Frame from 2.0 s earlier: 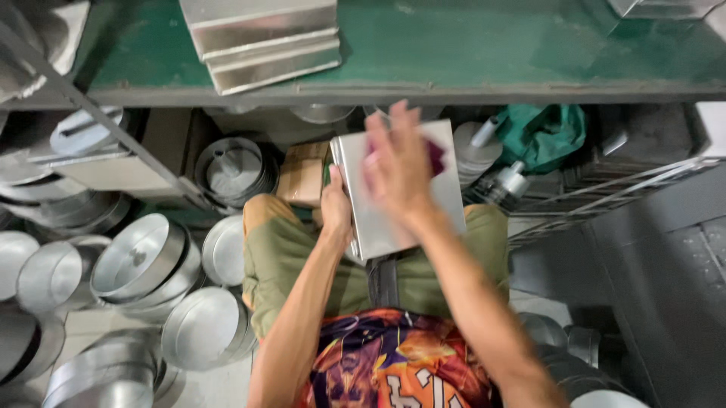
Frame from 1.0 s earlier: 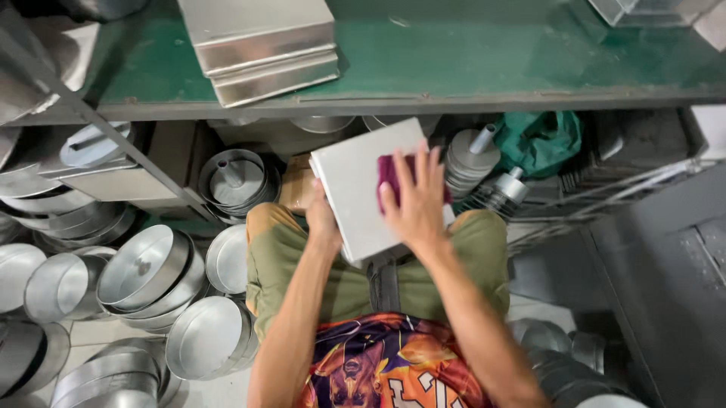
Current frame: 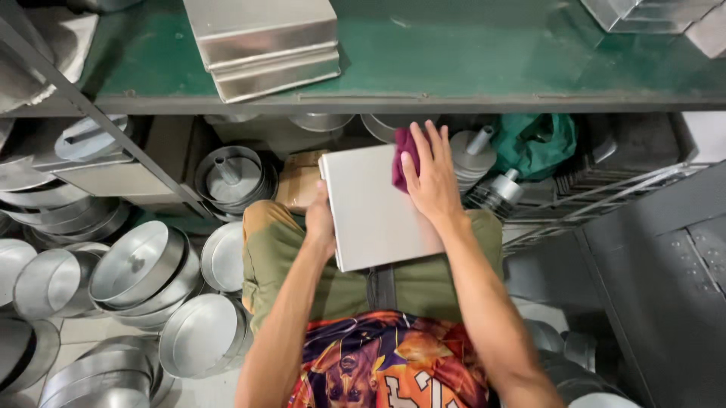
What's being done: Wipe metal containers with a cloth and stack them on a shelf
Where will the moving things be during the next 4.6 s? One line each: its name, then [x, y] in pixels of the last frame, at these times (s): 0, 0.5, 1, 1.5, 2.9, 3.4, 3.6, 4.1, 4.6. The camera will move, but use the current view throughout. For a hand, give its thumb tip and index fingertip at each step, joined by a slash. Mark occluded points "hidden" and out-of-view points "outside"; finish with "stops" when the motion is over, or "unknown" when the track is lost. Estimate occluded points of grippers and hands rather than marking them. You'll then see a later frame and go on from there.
maroon cloth: [408, 161] [401, 146] [452, 197] [380, 241] [349, 194] [380, 180] [415, 163] [358, 194] [358, 221]
square metal pan with blue inside: [383, 206] [383, 206] [375, 176] [365, 182] [393, 215] [402, 205] [402, 206] [402, 207] [392, 201]
left hand: [326, 187]/[343, 198] [323, 186]/[341, 192] [299, 173]/[316, 170] [318, 197]/[315, 192] [324, 195]/[334, 188] [328, 179]/[338, 169] [333, 189]/[341, 179] [331, 186]/[338, 180] [309, 164]/[327, 162]
right hand: [408, 161]/[413, 131] [407, 142]/[405, 131] [446, 183]/[441, 191] [375, 241]/[377, 229] [345, 211]/[331, 191] [354, 195]/[364, 176] [392, 176]/[407, 158] [347, 207]/[338, 196] [341, 238]/[339, 224]

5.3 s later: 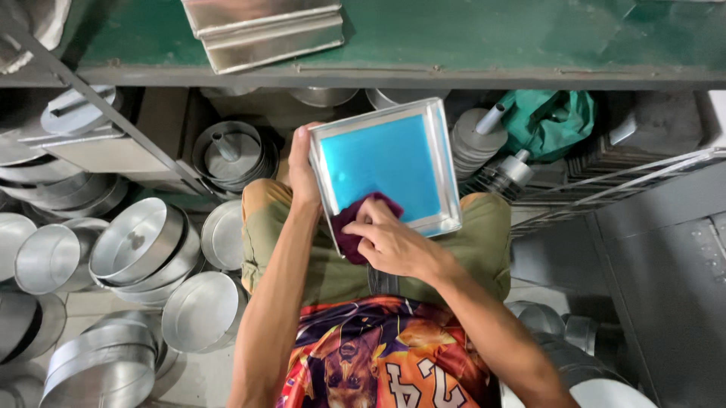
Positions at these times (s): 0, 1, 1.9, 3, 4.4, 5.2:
maroon cloth: [363, 224] [342, 182] [352, 174] [362, 223] [360, 232] [363, 236]
square metal pan with blue inside: [386, 176] [402, 172] [407, 188] [399, 180] [392, 168] [391, 173]
left hand: [310, 129]/[329, 125] [318, 180]/[334, 161] [333, 131]/[353, 137] [330, 109]/[346, 116] [305, 125]/[312, 116] [324, 127]/[331, 120]
right hand: [362, 245]/[348, 241] [337, 205]/[334, 181] [347, 185]/[342, 169] [343, 275]/[340, 240] [371, 243]/[349, 241] [379, 244]/[353, 241]

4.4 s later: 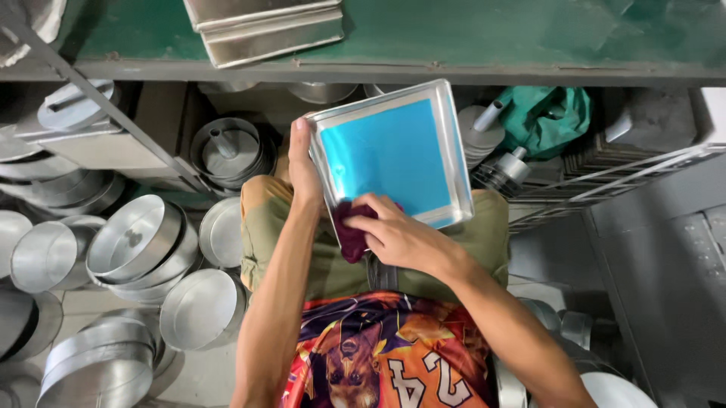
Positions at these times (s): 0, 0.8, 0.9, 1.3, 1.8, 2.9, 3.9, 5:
maroon cloth: [357, 228] [361, 233] [380, 228] [422, 170] [392, 130] [371, 224] [499, 228] outside
square metal pan with blue inside: [389, 164] [388, 170] [391, 161] [377, 157] [394, 164] [357, 186] [405, 185] outside
left hand: [303, 121]/[310, 112] [322, 124]/[328, 116] [307, 132]/[322, 134] [288, 146]/[306, 155] [303, 164]/[318, 166] [273, 180]/[290, 185] [329, 144]/[322, 148] outside
right hand: [369, 239]/[347, 238] [377, 240]/[351, 237] [391, 232]/[367, 231] [425, 181]/[420, 162] [379, 147]/[393, 112] [380, 244]/[368, 241] [470, 238]/[492, 209] outside

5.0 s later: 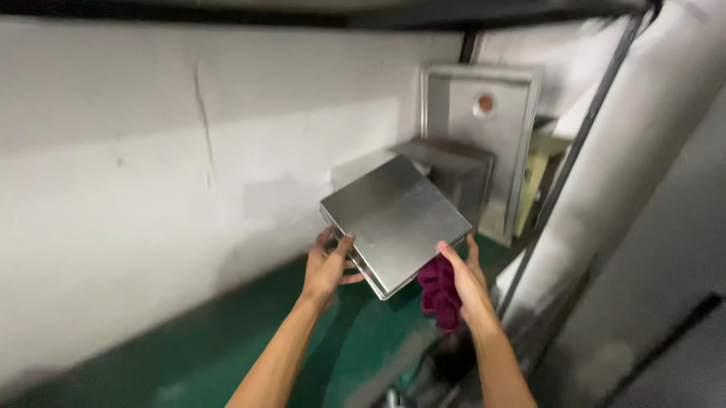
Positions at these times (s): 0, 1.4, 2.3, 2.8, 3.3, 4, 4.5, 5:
maroon cloth: [441, 290] [431, 194] [432, 204] [424, 207] [430, 206] [440, 148] [359, 159] [354, 159]
square metal pan with blue inside: [395, 224] [385, 164] stops
left hand: [353, 239]/[331, 237] [393, 196]/[354, 187] [397, 204]/[361, 182] [392, 207]/[352, 190] [392, 197]/[363, 174] [398, 210]/[392, 185] [389, 211]/[389, 185] [387, 209]/[389, 185]
right hand: [433, 240]/[466, 238] [422, 164]/[438, 154] [424, 177]/[440, 166] [425, 177]/[439, 165] [428, 177]/[439, 164] [459, 133]/[461, 120] [350, 164]/[347, 153] [349, 168]/[351, 160]

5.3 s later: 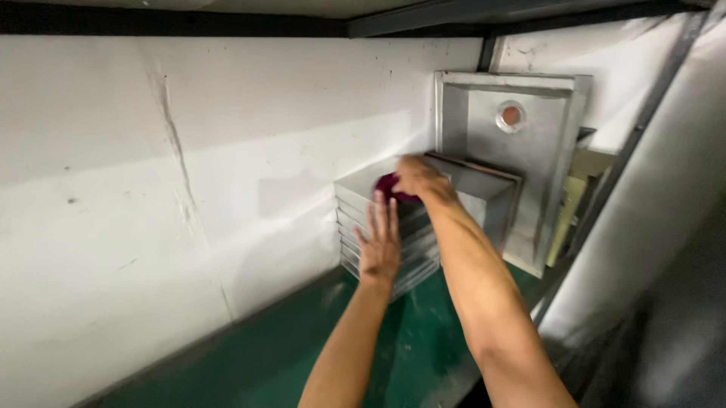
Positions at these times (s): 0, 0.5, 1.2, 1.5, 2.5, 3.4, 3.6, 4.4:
maroon cloth: [396, 188] [365, 278] outside outside outside outside outside outside
left hand: [393, 240]/[396, 206] outside/[347, 379] outside outside outside outside outside outside
right hand: [383, 196]/[396, 183] [384, 252]/[380, 249] outside outside outside outside outside outside

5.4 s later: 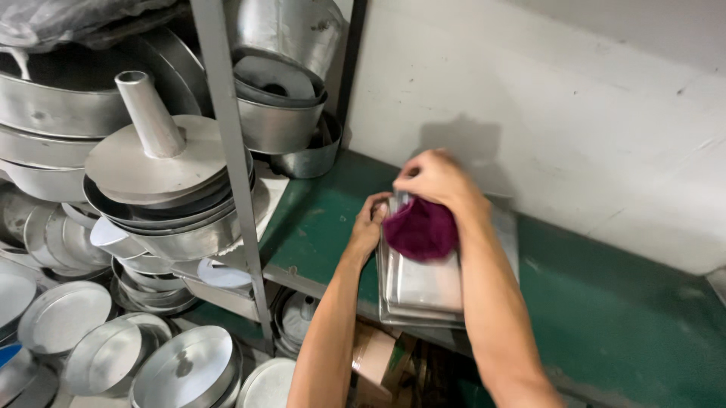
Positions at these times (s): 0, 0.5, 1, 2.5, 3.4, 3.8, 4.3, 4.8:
maroon cloth: [421, 229] [421, 229] [485, 250] [541, 293] outside outside [452, 401] [469, 396]
square metal pan with smudged base: [450, 255] [450, 255] [452, 242] [491, 264] outside outside outside outside
left hand: [389, 207]/[394, 192] [401, 227]/[382, 224] [397, 234]/[377, 244] [391, 235]/[398, 229] outside [390, 402]/outside [393, 401]/outside [391, 390]/outside
right hand: [391, 187]/[404, 190] [435, 135]/[436, 151] [493, 233]/[484, 228] [518, 280]/[558, 238] outside outside outside/[422, 386] [449, 393]/[457, 370]

